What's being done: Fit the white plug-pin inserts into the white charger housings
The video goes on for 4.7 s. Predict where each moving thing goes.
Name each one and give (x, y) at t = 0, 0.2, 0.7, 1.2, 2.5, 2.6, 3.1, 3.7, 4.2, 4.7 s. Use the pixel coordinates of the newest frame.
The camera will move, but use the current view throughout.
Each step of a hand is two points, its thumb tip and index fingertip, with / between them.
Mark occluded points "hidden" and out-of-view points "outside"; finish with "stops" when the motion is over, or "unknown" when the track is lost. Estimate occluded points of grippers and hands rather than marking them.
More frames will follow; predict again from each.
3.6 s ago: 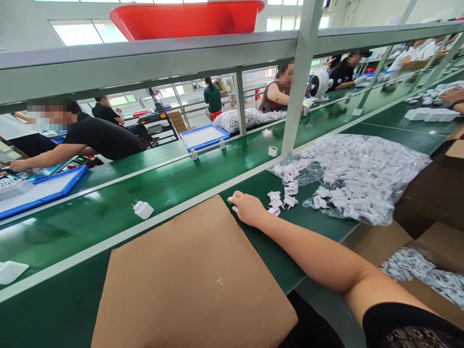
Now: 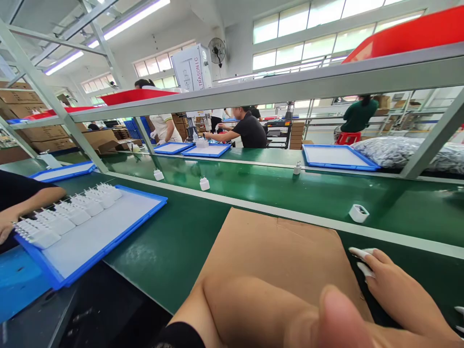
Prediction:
white charger housing: (358, 214) (358, 214) (358, 214) hidden (317, 204) (324, 208) (335, 263) (325, 255) (326, 260) (320, 258)
white plug-pin insert: hidden hidden hidden hidden (387, 245) (384, 244) (344, 265) (341, 267) (340, 251) (324, 258)
white plug-pin insert: hidden hidden hidden hidden (413, 287) (412, 289) (394, 327) (394, 327) (394, 327) hidden

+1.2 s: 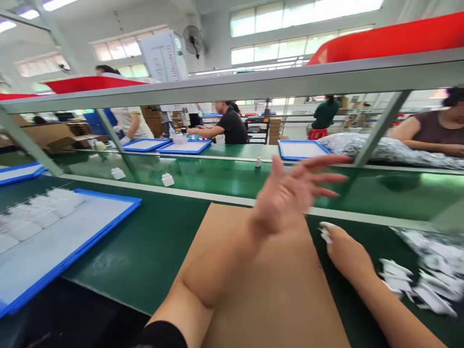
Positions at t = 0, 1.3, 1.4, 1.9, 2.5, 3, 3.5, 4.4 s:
white charger housing: hidden (286, 195) (291, 198) (298, 242) (290, 237) (290, 241) (285, 240) (294, 245)
white plug-pin insert: hidden (339, 223) (337, 223) (309, 244) (307, 246) (304, 233) (292, 241) (292, 240)
white plug-pin insert: hidden (356, 254) (355, 255) (343, 287) (343, 287) (343, 287) hidden hidden

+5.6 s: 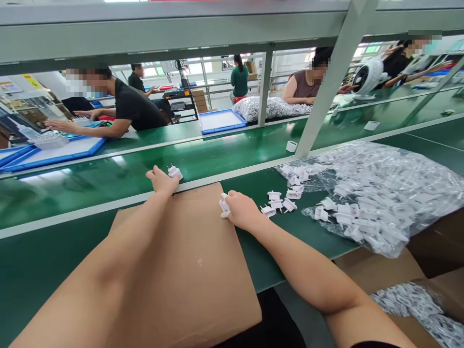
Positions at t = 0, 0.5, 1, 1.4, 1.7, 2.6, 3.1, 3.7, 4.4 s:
white charger housing: (175, 173) (139, 184) stops
white plug-pin insert: (225, 206) (214, 208) (214, 201) (212, 211) (210, 209) (211, 205) (213, 204) (212, 207) (214, 223)
left hand: (179, 177)/(166, 169) (208, 208)/(209, 201) (210, 210)/(209, 208) (209, 209)/(208, 210) (206, 209)/(206, 210) (206, 206)/(205, 209) (207, 208)/(210, 211) (206, 211)/(209, 213) (213, 175)/(211, 170)
right hand: (229, 214)/(225, 206) (211, 217)/(209, 203) (212, 212)/(216, 200) (214, 217)/(214, 206) (214, 215)/(212, 206) (214, 207)/(210, 198) (214, 209)/(214, 192) (213, 209)/(211, 200) (221, 226)/(214, 222)

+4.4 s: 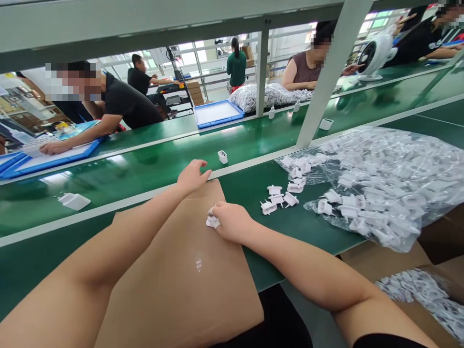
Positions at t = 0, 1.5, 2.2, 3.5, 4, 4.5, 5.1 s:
white charger housing: (223, 157) (174, 223) (155, 231) (167, 170) (148, 176) (18, 221) (18, 221)
white plug-pin insert: (212, 221) (203, 209) (204, 212) hidden hidden hidden hidden
white plug-pin insert: hidden hidden hidden (266, 208) (256, 199) (221, 197) (209, 206)
white plug-pin insert: hidden hidden hidden hidden (270, 206) (228, 207) (213, 214)
left hand: (209, 171)/(207, 166) (207, 219)/(207, 212) (207, 221)/(208, 210) (175, 172)/(170, 171) (160, 178)/(144, 172) (207, 211)/(206, 197) (208, 211)/(210, 208)
right hand: (219, 225)/(212, 221) (209, 208)/(203, 203) (215, 211)/(201, 206) (270, 203)/(269, 186) (258, 202)/(250, 197) (220, 205)/(214, 190) (205, 213)/(202, 196)

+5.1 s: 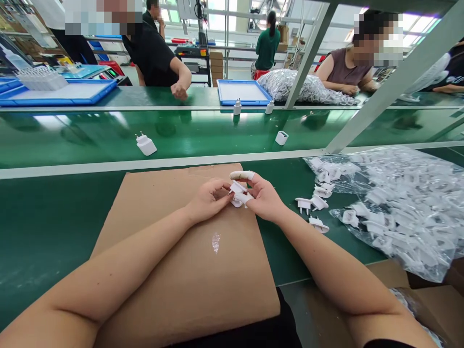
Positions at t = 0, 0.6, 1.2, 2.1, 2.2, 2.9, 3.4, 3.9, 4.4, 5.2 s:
white plug-pin insert: (237, 189) (234, 190) (231, 189) (224, 187) stops
white plug-pin insert: (242, 199) (244, 194) (243, 193) (241, 189) (247, 192) (248, 194) (247, 198) (245, 202) (240, 203) (244, 204)
left hand: (235, 195)/(235, 191) (232, 187)/(230, 187) (229, 184)/(228, 185) (222, 178)/(221, 179) stops
right hand: (234, 196)/(231, 177) (244, 194)/(237, 188) (239, 191)/(240, 185) (246, 184)/(244, 181) (248, 184)/(243, 181) (248, 185)/(241, 183) (247, 191)/(241, 188) (246, 195)/(244, 193) (251, 191)/(241, 186) (251, 196)/(244, 197)

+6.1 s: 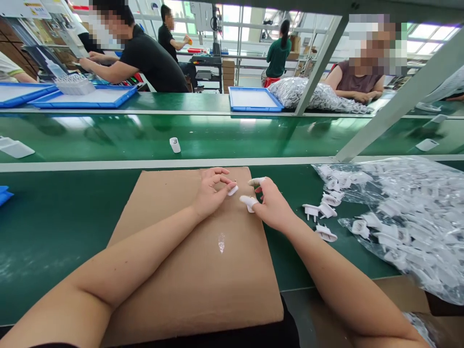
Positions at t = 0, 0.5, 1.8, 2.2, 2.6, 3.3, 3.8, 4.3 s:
white charger housing: (175, 145) (175, 145) hidden (228, 197) (234, 200) (226, 200) (226, 201) (232, 203)
white plug-pin insert: (233, 190) (236, 192) (238, 192) (251, 182) (248, 184) (237, 194) stops
right hand: (246, 201)/(247, 189) (241, 198)/(240, 188) (237, 195)/(240, 191) (253, 186)/(252, 182) (249, 191)/(249, 181) (244, 200)/(235, 192) (244, 201)/(235, 196) (240, 200)/(238, 197)

